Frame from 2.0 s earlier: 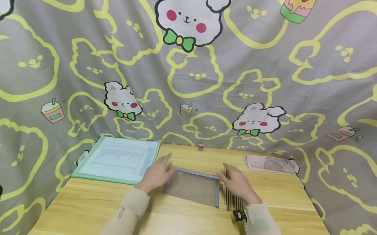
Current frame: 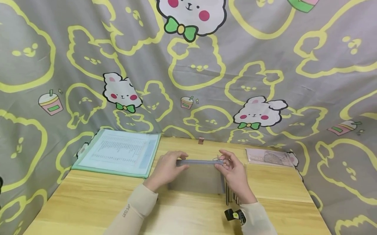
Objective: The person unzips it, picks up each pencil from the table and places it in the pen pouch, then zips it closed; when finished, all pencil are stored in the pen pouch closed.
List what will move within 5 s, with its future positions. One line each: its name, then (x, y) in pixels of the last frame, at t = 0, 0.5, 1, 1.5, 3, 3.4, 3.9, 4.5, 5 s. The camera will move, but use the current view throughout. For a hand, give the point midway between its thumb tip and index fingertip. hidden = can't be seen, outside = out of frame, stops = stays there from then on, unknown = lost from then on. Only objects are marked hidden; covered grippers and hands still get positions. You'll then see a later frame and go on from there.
left hand: (188, 162) (184, 163) (201, 160) (212, 163) (195, 165) (174, 163) (166, 163) (165, 157) (185, 163)
right hand: (218, 160) (218, 161) (217, 162) (220, 163) (224, 165) (230, 165) (232, 166) (226, 167) (222, 174)

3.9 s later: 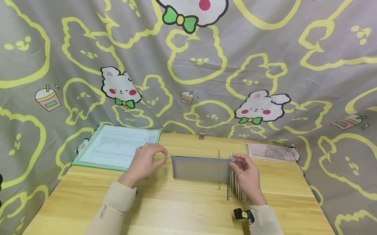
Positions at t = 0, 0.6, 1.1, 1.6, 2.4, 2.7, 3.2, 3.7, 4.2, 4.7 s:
gray mesh zipper pouch: (201, 169) (198, 167) (199, 168) (194, 177) (196, 182) (197, 185) (194, 181) (195, 180) (193, 181) (190, 181)
left hand: (166, 159) (165, 154) (185, 159) (191, 163) (189, 172) (191, 174) (179, 169) (182, 166) (185, 168) (184, 169)
right hand: (233, 162) (227, 163) (223, 170) (216, 180) (209, 179) (202, 170) (211, 172) (210, 173) (214, 170) (220, 162)

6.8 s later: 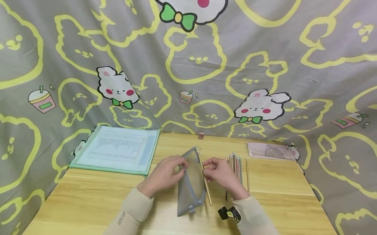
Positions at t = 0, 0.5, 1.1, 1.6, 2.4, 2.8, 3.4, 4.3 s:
gray mesh zipper pouch: (191, 183) (193, 185) (194, 190) (195, 185) stops
natural wood pencil: (206, 181) (201, 178) (196, 178) hidden hidden hidden hidden hidden
right hand: (204, 170) (200, 170) (193, 174) (215, 167) (248, 166) (249, 167) (251, 169) (246, 171)

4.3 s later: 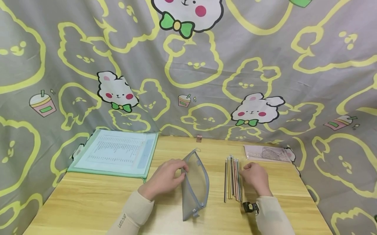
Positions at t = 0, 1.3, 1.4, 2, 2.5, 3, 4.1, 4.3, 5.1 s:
natural wood pencil: (243, 179) (205, 179) (204, 179) (201, 181) hidden hidden hidden hidden hidden
right hand: (243, 173) (202, 172) (201, 171) (198, 172) (202, 170) (216, 173) (235, 169) (236, 169) (241, 171)

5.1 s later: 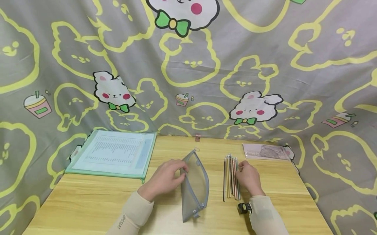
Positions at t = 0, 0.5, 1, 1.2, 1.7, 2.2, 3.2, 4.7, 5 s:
light blue pencil: (239, 179) (239, 179) (238, 177) (232, 174) (213, 180) (204, 182) hidden hidden hidden
right hand: (240, 170) (240, 177) (237, 171) (232, 168) (212, 173) (201, 175) (202, 174) (237, 167) (237, 170)

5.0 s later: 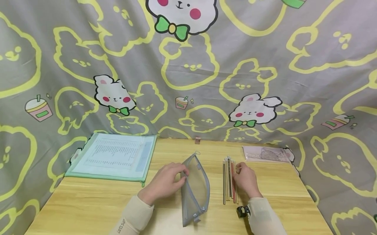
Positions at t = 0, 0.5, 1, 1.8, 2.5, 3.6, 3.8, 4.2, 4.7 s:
natural wood pencil: (236, 181) (238, 182) (231, 179) (205, 184) (200, 185) hidden hidden hidden hidden
right hand: (237, 172) (237, 176) (232, 170) (203, 174) (198, 177) (211, 176) (220, 174) (229, 172) (232, 170)

